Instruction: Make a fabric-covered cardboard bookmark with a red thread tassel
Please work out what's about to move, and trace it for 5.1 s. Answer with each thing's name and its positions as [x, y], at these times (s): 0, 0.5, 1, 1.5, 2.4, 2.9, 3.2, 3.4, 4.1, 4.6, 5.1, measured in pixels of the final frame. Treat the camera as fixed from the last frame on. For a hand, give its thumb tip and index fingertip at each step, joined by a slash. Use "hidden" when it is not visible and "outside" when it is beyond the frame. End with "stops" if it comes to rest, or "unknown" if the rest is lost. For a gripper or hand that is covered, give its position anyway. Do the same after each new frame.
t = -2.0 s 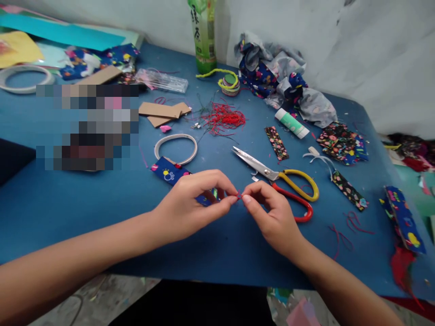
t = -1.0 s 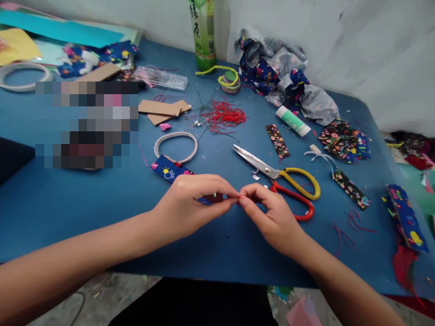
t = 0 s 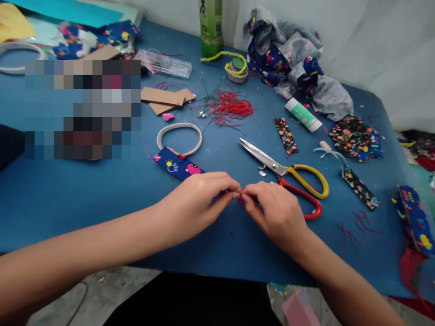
small red thread tassel: [241, 197] [242, 200] [245, 198] [246, 206] [247, 190] [249, 205] [252, 199] [255, 200] [253, 204] [248, 202] [242, 213]
left hand: [235, 191]/[241, 198] [242, 200]/[242, 210] [245, 199]/[250, 207] [245, 202]/[243, 210] [248, 193]/[246, 196] [246, 183]/[246, 180] [249, 195]/[253, 192] [250, 199]/[252, 199] [248, 201]/[250, 206] [243, 197]/[245, 202] [241, 198]/[240, 206]
right hand: [246, 195]/[242, 196] [249, 203]/[240, 202] [253, 204]/[242, 201] [257, 194]/[253, 197] [262, 192]/[259, 196] [250, 199]/[252, 200] [252, 203]/[256, 203] [249, 205]/[254, 206] [257, 203]/[255, 205] [256, 206]/[246, 209] [248, 217]/[239, 225]

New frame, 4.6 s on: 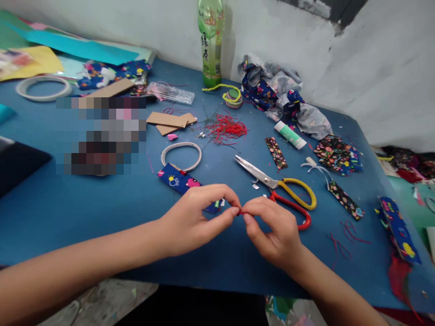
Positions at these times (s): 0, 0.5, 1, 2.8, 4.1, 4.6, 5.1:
small red thread tassel: [241, 212] [236, 222] [238, 227] hidden [244, 201] [245, 203] [246, 205]
left hand: [237, 208]/[238, 212] [234, 209]/[234, 217] [230, 210]/[231, 219] [244, 196]/[242, 196] [244, 203]/[245, 205] [241, 206]/[246, 207] [238, 200]/[240, 205]
right hand: [247, 215]/[239, 218] [241, 226]/[233, 234] [243, 229]/[238, 244] [233, 257]/[229, 258] [247, 206]/[242, 205] [247, 208]/[241, 209] [244, 209]/[241, 209]

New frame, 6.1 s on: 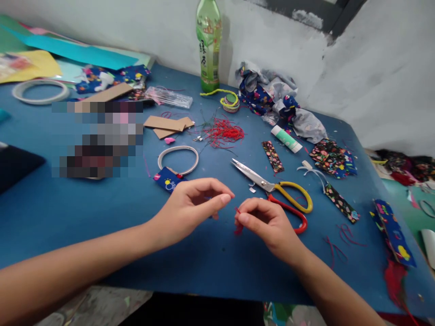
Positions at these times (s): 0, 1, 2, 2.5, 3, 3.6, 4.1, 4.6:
small red thread tassel: [238, 225] [240, 223] [247, 219] [248, 218] [243, 217] [244, 219] [244, 221] [241, 226]
blue patterned fabric-covered bookmark: [173, 182] [173, 182] [200, 196] [225, 209] [223, 210] [222, 212] [210, 199] [203, 195]
left hand: [232, 201]/[235, 202] [232, 207]/[229, 214] unknown
right hand: [237, 216]/[240, 221] [234, 214]/[228, 215] [243, 208]/[242, 212] [245, 213]/[244, 216] [240, 217]/[241, 220] [241, 215]/[240, 218] [241, 215]/[239, 218] [237, 217]/[234, 219]

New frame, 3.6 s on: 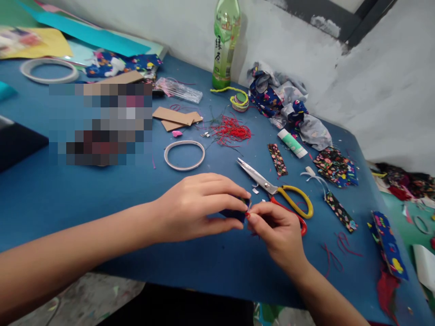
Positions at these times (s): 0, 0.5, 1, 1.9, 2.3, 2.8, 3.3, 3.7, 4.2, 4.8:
small red thread tassel: [249, 220] [249, 222] [246, 226] [237, 229] [237, 235] [234, 237] [248, 243] [242, 237] [246, 240] [242, 238]
blue patterned fabric-covered bookmark: [235, 211] [222, 197] [215, 193] [209, 186] [209, 186] [215, 187] [219, 188] [214, 186] [212, 188] [219, 191]
left hand: [243, 223]/[245, 211] [241, 221]/[248, 215] [241, 217]/[247, 218] [237, 213]/[243, 215] [240, 222]/[245, 218] [243, 223]/[246, 223] [246, 227]/[250, 228] [240, 227]/[252, 228] [242, 228]/[246, 230] [239, 229]/[242, 228]
right hand: [246, 215]/[246, 219] [246, 215]/[244, 218] [243, 217]/[239, 219] [236, 227]/[232, 223] [235, 229]/[232, 225] [236, 229]/[233, 226] [241, 231]/[237, 230] [243, 232]/[239, 232] [245, 233]/[243, 240] [244, 233]/[243, 241]

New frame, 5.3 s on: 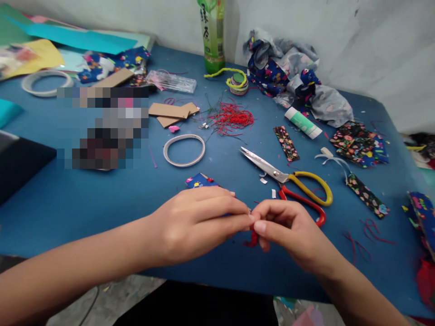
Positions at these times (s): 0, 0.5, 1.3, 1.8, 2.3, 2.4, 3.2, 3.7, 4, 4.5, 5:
small red thread tassel: [254, 237] [254, 235] [256, 233] [254, 235] [254, 201] [257, 193] [256, 191] [251, 188] [251, 188] [252, 190] [250, 196]
blue patterned fabric-covered bookmark: [209, 185] [215, 186] [213, 184] [217, 183] [207, 181] [207, 180] [214, 194] [212, 192] [204, 181] [200, 181] [194, 175]
left hand: [239, 224]/[250, 224] [240, 226]/[249, 225] [243, 229]/[250, 222] [241, 220]/[247, 216] [247, 212]/[250, 217] [246, 212]/[250, 215] [244, 208]/[252, 213] [244, 204]/[250, 214] [246, 206]/[252, 213] [246, 214]/[252, 209] [241, 208]/[251, 210]
right hand: [248, 227]/[251, 231] [253, 219]/[252, 228] [255, 218]/[252, 225] [258, 217]/[250, 225] [254, 216]/[242, 217] [255, 213]/[244, 214] [256, 209]/[250, 212] [253, 210]/[246, 210] [253, 210]/[246, 212] [254, 207]/[250, 214] [256, 207]/[254, 212]

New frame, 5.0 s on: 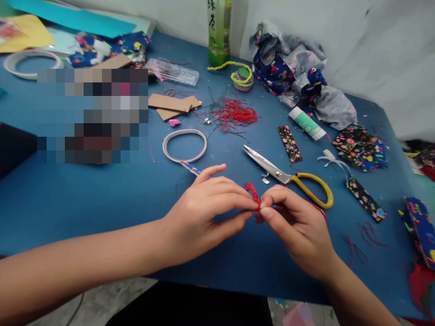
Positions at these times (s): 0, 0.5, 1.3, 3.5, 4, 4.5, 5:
small red thread tassel: [255, 197] [262, 196] [272, 209] [261, 223] [262, 228] [254, 247] [254, 252]
blue patterned fabric-covered bookmark: [197, 173] [192, 172] [189, 170] [228, 192] [214, 178] [226, 216] [243, 208]
left hand: [245, 209]/[256, 212] [243, 207]/[254, 212] [245, 210]/[254, 210] [237, 229]/[256, 236] [251, 221]/[262, 224] [254, 223]/[250, 231] [250, 243]/[264, 243]
right hand: [262, 209]/[260, 214] [266, 212]/[264, 220] [246, 236]/[262, 218] [266, 219]/[269, 219] [268, 226]/[263, 228] [259, 239]/[251, 242] [263, 237]/[256, 241]

